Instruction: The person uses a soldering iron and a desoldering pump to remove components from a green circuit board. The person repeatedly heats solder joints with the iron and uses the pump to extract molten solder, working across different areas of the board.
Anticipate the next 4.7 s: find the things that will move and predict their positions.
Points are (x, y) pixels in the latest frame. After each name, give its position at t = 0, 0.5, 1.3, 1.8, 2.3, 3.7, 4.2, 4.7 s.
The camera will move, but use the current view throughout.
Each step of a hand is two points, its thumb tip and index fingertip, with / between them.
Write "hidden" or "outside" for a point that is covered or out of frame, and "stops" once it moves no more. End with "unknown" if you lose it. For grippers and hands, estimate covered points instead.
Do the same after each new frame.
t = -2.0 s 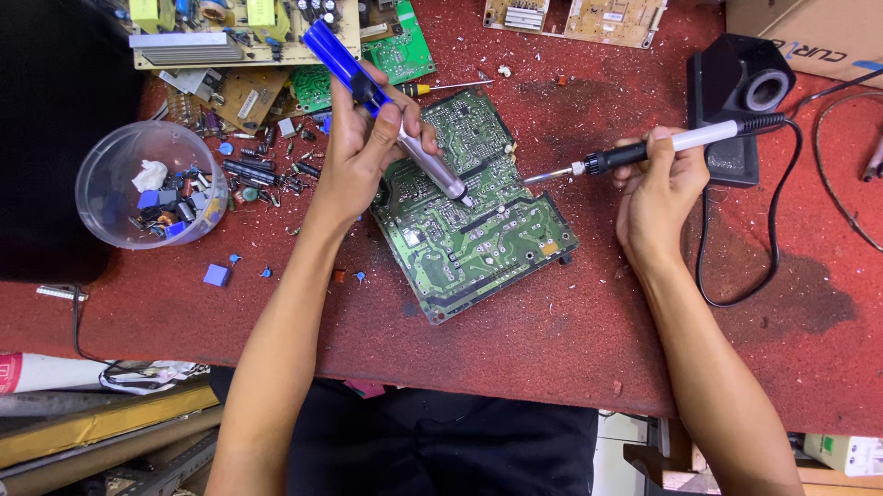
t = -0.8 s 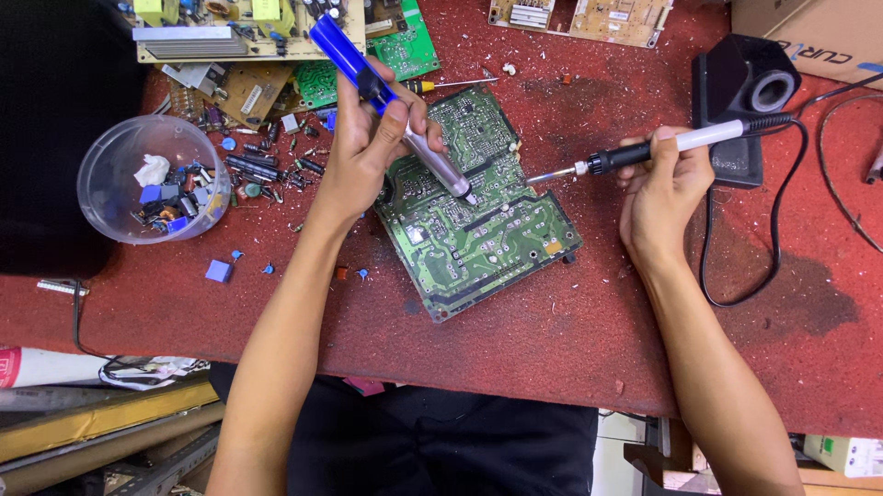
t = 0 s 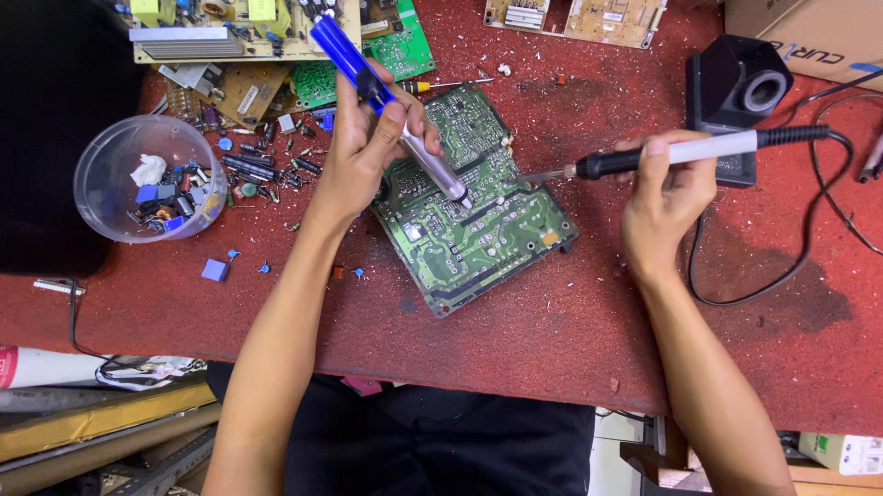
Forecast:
green circuit board with black traces: (465, 201) (465, 201) (465, 201) (465, 201) (467, 223) (441, 223) stops
blue and silver desoldering pump: (390, 109) (391, 110) (321, 82) (333, 141) (315, 217) (368, 102) (372, 113) (373, 115)
black and white soldering iron: (665, 154) (679, 156) (687, 150) (709, 144) (682, 145) (651, 189) (643, 185) (643, 187)
left hand: (400, 106)/(395, 81) (399, 107)/(395, 81) (320, 69)/(294, 39) (373, 145)/(354, 138) (369, 212)/(343, 194) (375, 107)/(360, 76) (382, 124)/(363, 93) (386, 128)/(369, 99)
right hand: (661, 140)/(658, 146) (678, 143)/(675, 146) (710, 135)/(703, 139) (725, 131)/(720, 132) (691, 133)/(687, 132) (661, 178)/(656, 175) (647, 177)/(643, 174) (646, 179)/(646, 175)

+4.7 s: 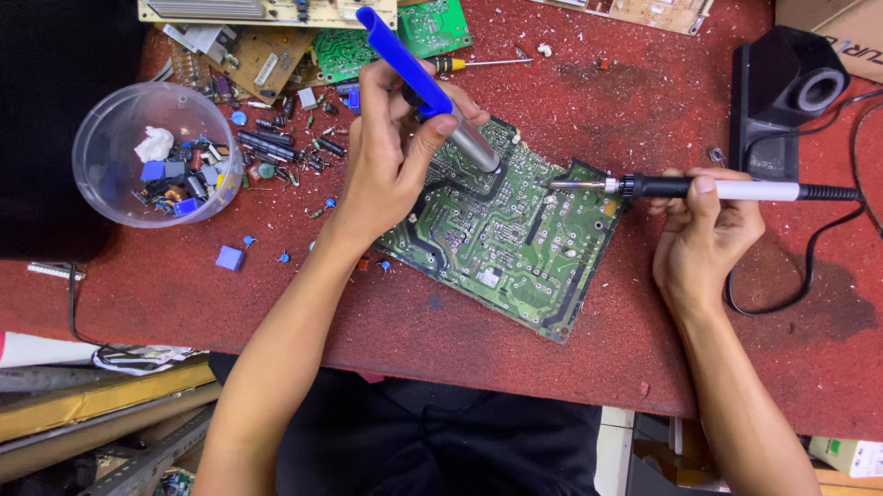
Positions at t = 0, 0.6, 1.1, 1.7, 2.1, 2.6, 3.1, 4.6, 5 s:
blue and silver desoldering pump: (435, 99) (435, 101) (430, 100) (430, 99) (430, 98) (431, 98) (431, 99) (392, 139) (369, 150)
black and white soldering iron: (697, 187) (698, 191) (672, 123) (679, 123) (683, 123) (681, 124) (690, 126) (699, 137) (701, 156)
left hand: (448, 116)/(429, 80) (450, 119)/(431, 79) (443, 117)/(425, 69) (444, 119)/(428, 67) (444, 119)/(428, 65) (444, 120)/(428, 68) (446, 120)/(430, 66) (435, 144)/(409, 147) (423, 156)/(392, 174)
right hand: (703, 180)/(700, 175) (702, 182)/(696, 180) (681, 102)/(680, 112) (683, 111)/(685, 115) (688, 112)/(691, 111) (687, 111)/(686, 113) (696, 107)/(694, 115) (703, 120)/(702, 127) (687, 145)/(693, 142)

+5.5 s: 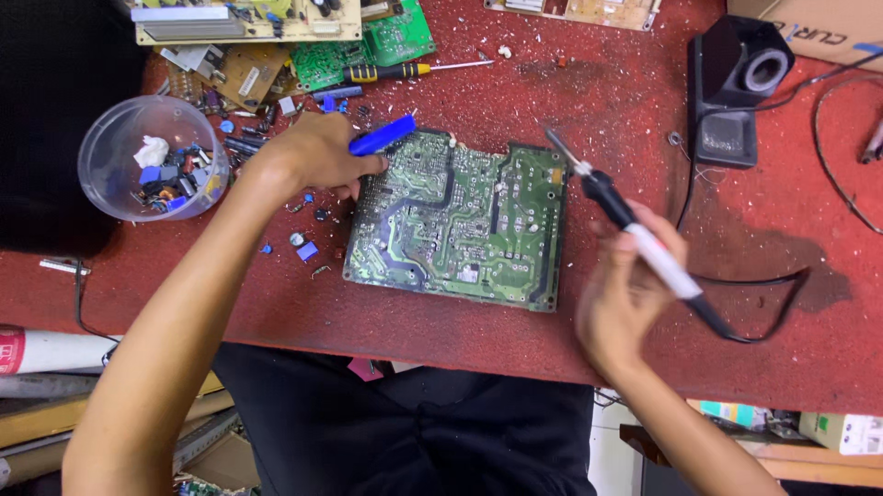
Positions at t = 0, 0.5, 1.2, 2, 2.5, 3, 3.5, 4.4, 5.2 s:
green circuit board with black traces: (458, 220) (486, 201) (483, 192) stops
blue and silver desoldering pump: (331, 157) (341, 219) (323, 17) (365, 82) (365, 85) (362, 84) (363, 85) (369, 83) (368, 75)
black and white soldering iron: (636, 230) (643, 96) (625, 182) (627, 184) (615, 200) (616, 196) (620, 197) (619, 204) (622, 197)
left hand: (378, 169)/(356, 183) (397, 227)/(386, 240) (332, 6)/outside (376, 79)/(369, 45) (378, 86)/(371, 47) (375, 83)/(369, 51) (373, 81)/(369, 53) (400, 95)/(346, 42) (385, 86)/(369, 43)
right hand: (632, 233)/(643, 220) (626, 92)/(632, 72) (624, 173)/(624, 166) (628, 174)/(627, 172) (617, 195)/(620, 191) (616, 190)/(617, 184) (622, 192)/(626, 186) (624, 202)/(622, 192) (613, 188)/(618, 186)

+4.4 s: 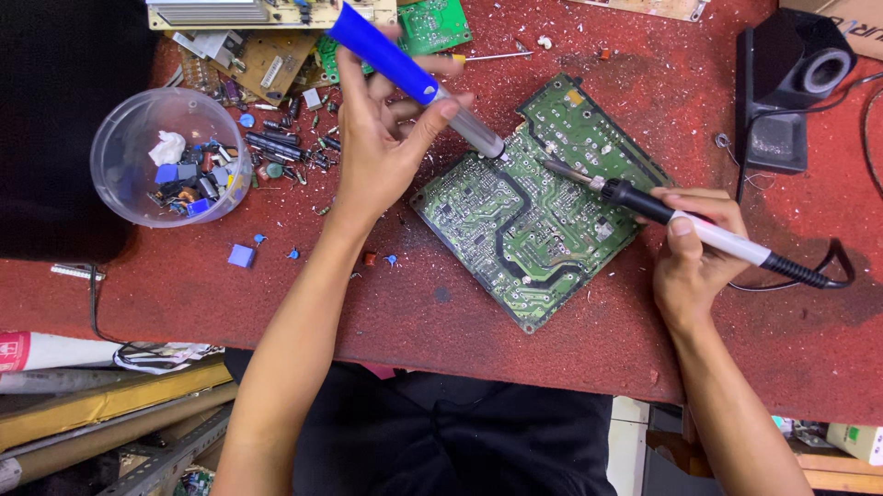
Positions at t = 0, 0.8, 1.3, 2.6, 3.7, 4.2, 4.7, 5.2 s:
black and white soldering iron: (676, 218) (679, 209) (671, 207) (670, 214) (675, 199) (675, 199) (677, 199) (669, 200)
left hand: (454, 99)/(399, 40) (439, 90)/(423, 41) (437, 89)/(419, 42) (445, 94)/(427, 48) stops
right hand: (684, 217)/(678, 204) (670, 200)/(674, 198) (667, 199)/(666, 191) (665, 205)/(664, 201) (672, 190)/(670, 187) (674, 187)/(672, 187) (678, 189)/(674, 187) (666, 190)/(661, 189)

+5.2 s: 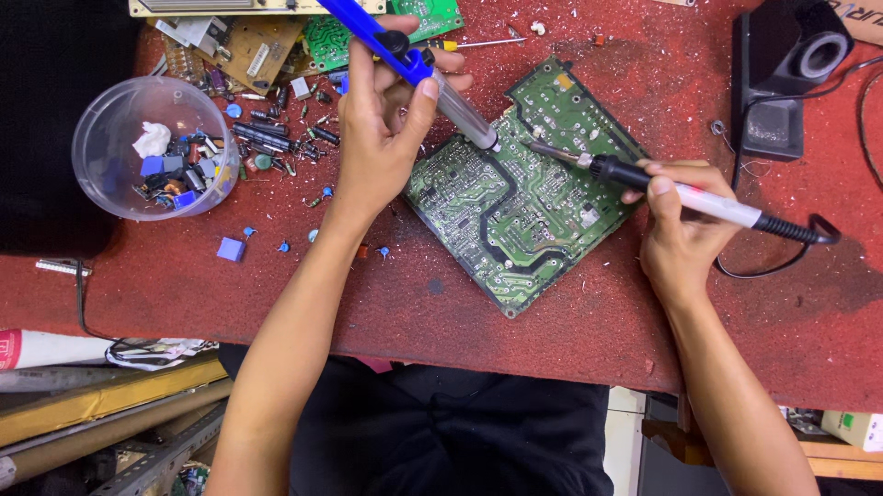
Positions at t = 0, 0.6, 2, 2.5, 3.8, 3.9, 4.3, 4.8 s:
black and white soldering iron: (664, 187) (682, 136) (681, 139) (682, 142) (661, 162) (662, 159) (651, 174) (675, 150)
right hand: (660, 177)/(656, 176) (670, 114)/(663, 123) (683, 121)/(675, 131) (684, 122)/(675, 133) (650, 144)/(646, 147) (653, 138)/(647, 145) (634, 153)/(636, 157) (673, 127)/(667, 141)

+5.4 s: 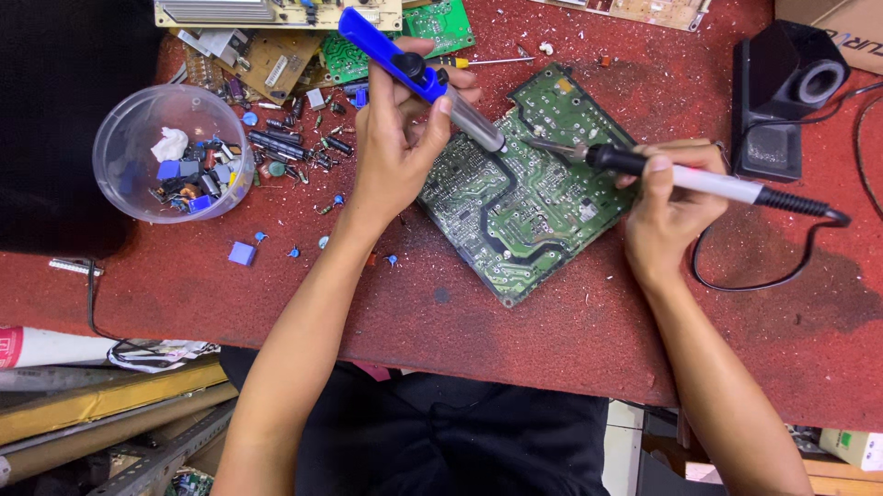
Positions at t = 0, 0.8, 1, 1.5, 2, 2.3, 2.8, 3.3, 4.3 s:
black and white soldering iron: (668, 172) (648, 197) (653, 191) (675, 164) (671, 162) (673, 164) (672, 168) (683, 169) (678, 171)
left hand: (448, 97)/(432, 54) (449, 98)/(432, 58) (451, 99)/(434, 56) (450, 98)/(433, 54) (449, 98)/(432, 55) (428, 89)/(409, 44) (447, 92)/(424, 60) (453, 98)/(419, 38) (449, 105)/(430, 55)
right hand: (663, 154)/(656, 161) (623, 176)/(627, 181) (635, 170)/(637, 174) (676, 147)/(667, 157) (672, 146)/(666, 156) (670, 146)/(665, 155) (667, 148)/(657, 160) (684, 150)/(676, 161) (676, 151)/(666, 160)

